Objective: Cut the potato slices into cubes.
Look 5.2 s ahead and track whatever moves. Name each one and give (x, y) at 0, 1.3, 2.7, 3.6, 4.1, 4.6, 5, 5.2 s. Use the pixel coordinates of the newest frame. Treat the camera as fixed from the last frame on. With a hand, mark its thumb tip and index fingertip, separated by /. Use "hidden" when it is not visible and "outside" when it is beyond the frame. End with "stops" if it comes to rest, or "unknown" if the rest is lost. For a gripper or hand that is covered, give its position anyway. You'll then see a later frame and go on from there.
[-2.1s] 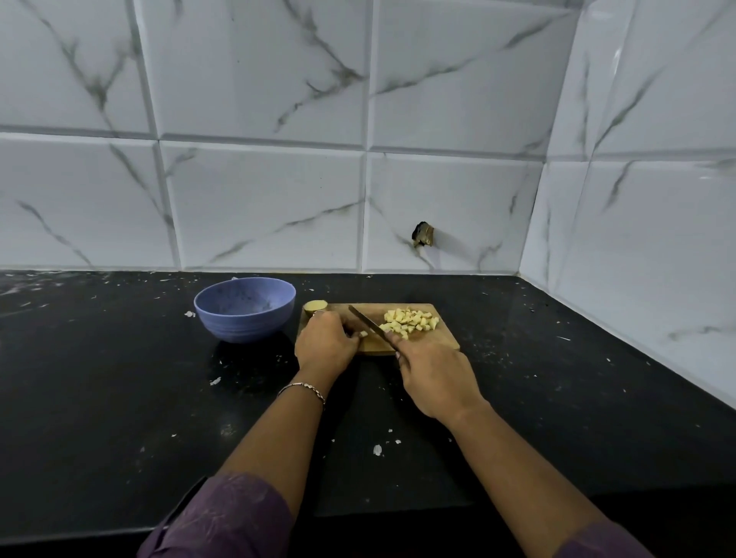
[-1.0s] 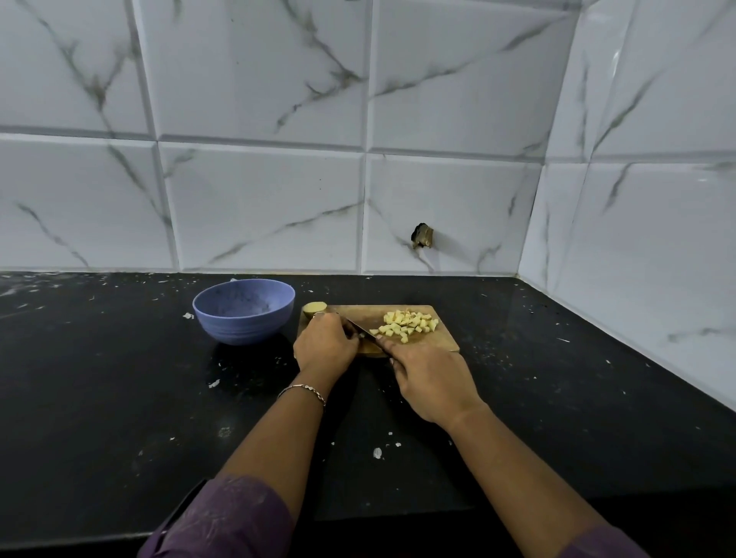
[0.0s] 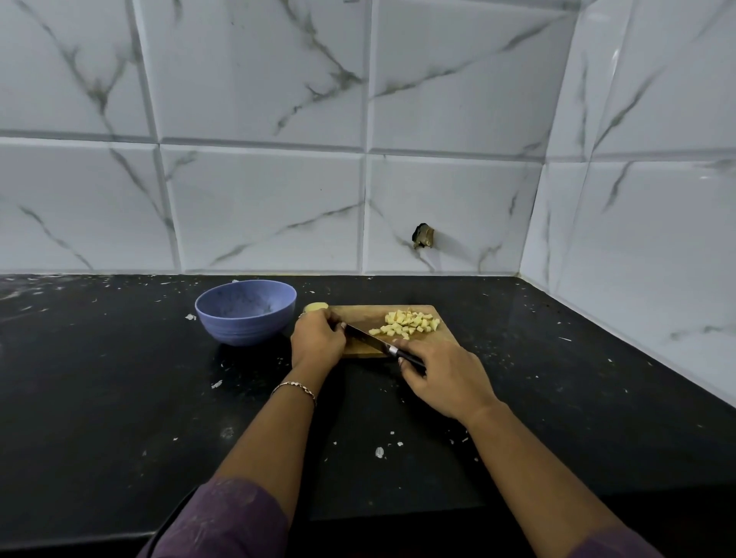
black-handled kitchen knife: (382, 345) (393, 320) (386, 323) (392, 308) (384, 322) (392, 316) (392, 336) (385, 339)
cut potato chunk: (316, 308) hidden (325, 312) (360, 325) (355, 324) (357, 326) stops
left hand: (340, 321)/(334, 318) (331, 320)/(334, 306) (325, 306)/(319, 300) (367, 335)/(350, 312) stops
right hand: (400, 354)/(391, 332) (412, 332)/(418, 334) (406, 332)/(412, 333) (411, 329)/(419, 331) (404, 336)/(402, 318) (406, 335)/(403, 306) (399, 366)/(399, 326) (393, 370)/(395, 326)

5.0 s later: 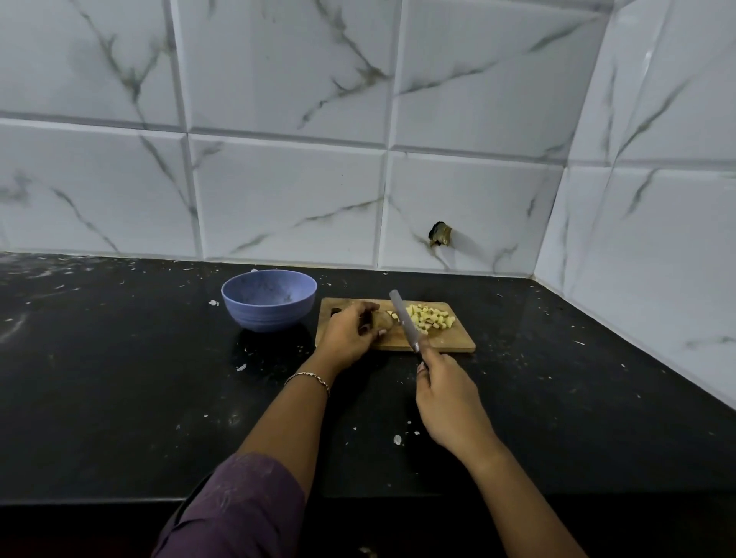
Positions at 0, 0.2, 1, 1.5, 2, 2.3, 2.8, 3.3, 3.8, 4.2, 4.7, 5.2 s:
black-handled kitchen knife: (411, 330) (404, 333) (393, 320) (392, 319) (394, 326) (393, 322) (391, 319) (391, 323) (393, 326) (391, 323) (387, 333) (392, 313)
right hand: (417, 359)/(418, 321) (412, 363)/(415, 321) (402, 358)/(399, 310) (406, 363)/(401, 310) (405, 370)/(403, 313) (403, 364)/(401, 312) (400, 363)/(398, 310) (399, 370)/(397, 314) (398, 372)/(397, 316) (399, 364)/(395, 313) (392, 368)/(389, 319) (395, 356)/(402, 301)

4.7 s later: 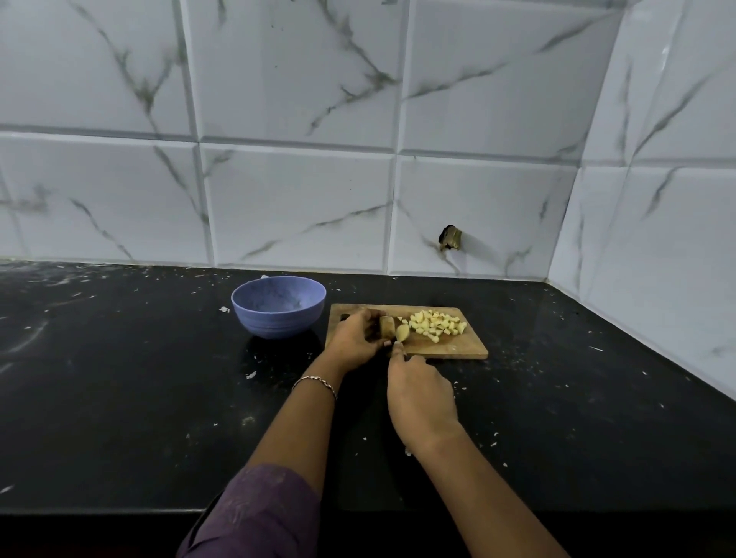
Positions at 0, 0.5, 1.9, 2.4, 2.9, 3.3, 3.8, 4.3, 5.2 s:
black-handled kitchen knife: (397, 341) (402, 320) (393, 319) (391, 319) (392, 322) (392, 326) (390, 328) (392, 337) (381, 342)
cut potato chunk: (386, 327) (387, 326) (385, 327) (384, 325) (385, 325) (384, 325) (383, 325) (383, 326) (368, 332)
left hand: (384, 346)/(378, 317) (387, 340)/(379, 311) (385, 336)/(379, 313) (384, 338)/(377, 315) (384, 338)/(379, 314) (382, 336)/(379, 314) (380, 336)/(379, 315) (381, 335)/(378, 312) (371, 342)/(366, 327)
right hand: (403, 376)/(399, 326) (406, 364)/(412, 308) (401, 364)/(400, 310) (396, 367)/(397, 314) (400, 368)/(397, 316) (396, 370)/(395, 318) (397, 372)/(395, 320) (398, 379)/(395, 325) (390, 371)/(380, 335)

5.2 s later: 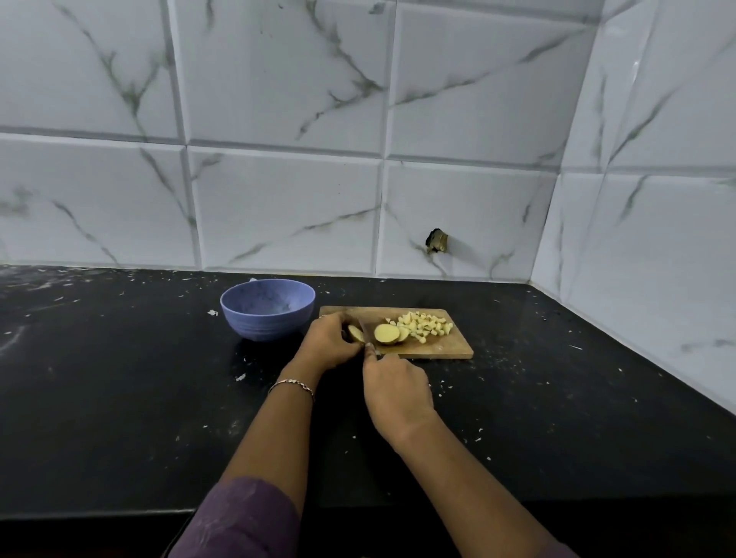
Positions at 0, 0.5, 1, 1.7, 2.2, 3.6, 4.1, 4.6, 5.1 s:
black-handled kitchen knife: (369, 343) (406, 314) (411, 305) (408, 310) (409, 309) (390, 304) (384, 307) (382, 308) (377, 311)
thick round potato slice: (386, 334) (386, 334) (392, 328) (378, 327) (382, 336) (369, 305) (362, 304) stops
left hand: (360, 343)/(355, 328) (361, 335)/(350, 312) (390, 332)/(387, 316) (365, 319)/(379, 310) (391, 340)/(381, 322) (368, 303)/(372, 301) (360, 300)/(358, 299) stops
right hand: (379, 371)/(368, 336) (412, 322)/(413, 293) (423, 316)/(424, 298) (420, 322)/(420, 306) (421, 321)/(419, 307) (405, 327)/(400, 300) (396, 331)/(393, 306) (395, 331)/(392, 307) (391, 337)/(386, 311)

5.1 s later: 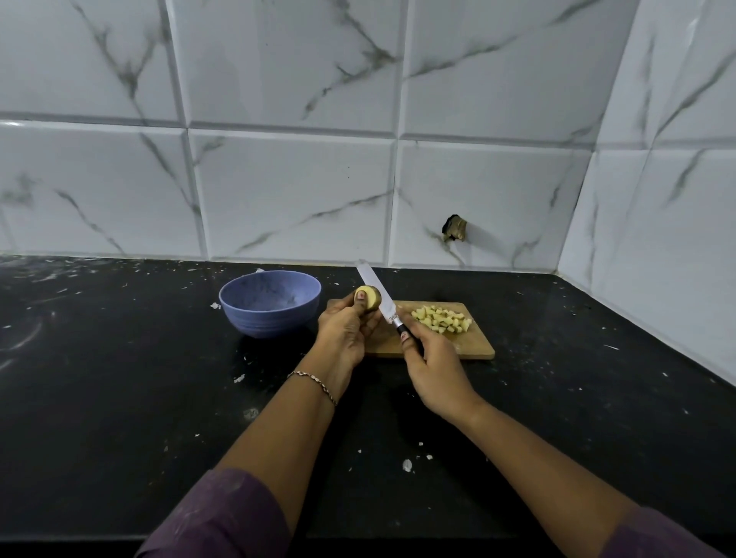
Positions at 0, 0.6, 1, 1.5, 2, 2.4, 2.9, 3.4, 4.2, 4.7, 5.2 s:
black-handled kitchen knife: (388, 307) (383, 315) (396, 302) (406, 297) (424, 288) (433, 288) (432, 286) (416, 286) (406, 290) (409, 287) (402, 292)
thick round potato slice: (368, 298) (370, 295) (378, 298) (359, 314) (350, 319) (342, 323) stops
potato end slice with skin: (420, 330) (420, 330) (420, 330) (420, 330) (420, 330) (413, 319) (403, 306) (394, 292) (388, 295) (393, 296) (387, 298)
left hand: (367, 296)/(368, 293) (370, 290)/(378, 294) (375, 295)/(383, 298) (359, 305)/(346, 305) (363, 307)/(362, 295) (412, 329)/(422, 317) (415, 326)/(417, 322) (390, 295)/(396, 291) (383, 294)/(391, 296) (396, 297)/(405, 297) (388, 297)/(397, 299)
right hand: (403, 336)/(397, 307) (398, 338)/(392, 308) (410, 327)/(406, 301) (418, 322)/(414, 293) (435, 311)/(433, 285) (445, 306)/(443, 284) (445, 306)/(444, 282) (430, 311)/(429, 283) (423, 317)/(421, 287) (425, 317)/(422, 286) (417, 324)/(414, 290)

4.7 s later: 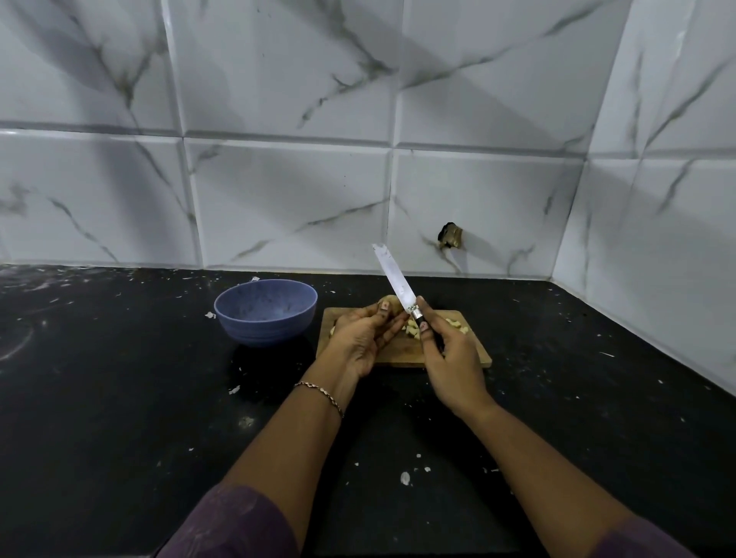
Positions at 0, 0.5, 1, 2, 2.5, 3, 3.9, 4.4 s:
black-handled kitchen knife: (406, 296) (398, 302) (395, 309) (391, 307) (391, 310) (386, 312) (414, 317) (417, 317)
potato end slice with skin: (390, 305) (383, 307) (381, 308) (387, 303) (390, 306) (389, 300) (392, 336) (402, 347)
left hand: (392, 306)/(402, 306) (385, 306)/(393, 307) (382, 307)/(391, 308) (384, 302)/(397, 300) (387, 302)/(398, 303) (389, 298)/(398, 298) (412, 337)/(390, 334) (358, 316)/(355, 312)
right hand: (422, 326)/(418, 295) (414, 333)/(410, 299) (410, 337)/(404, 308) (407, 334)/(400, 306) (405, 335)/(399, 307) (402, 335)/(395, 307) (430, 332)/(423, 312) (432, 332)/(426, 312)

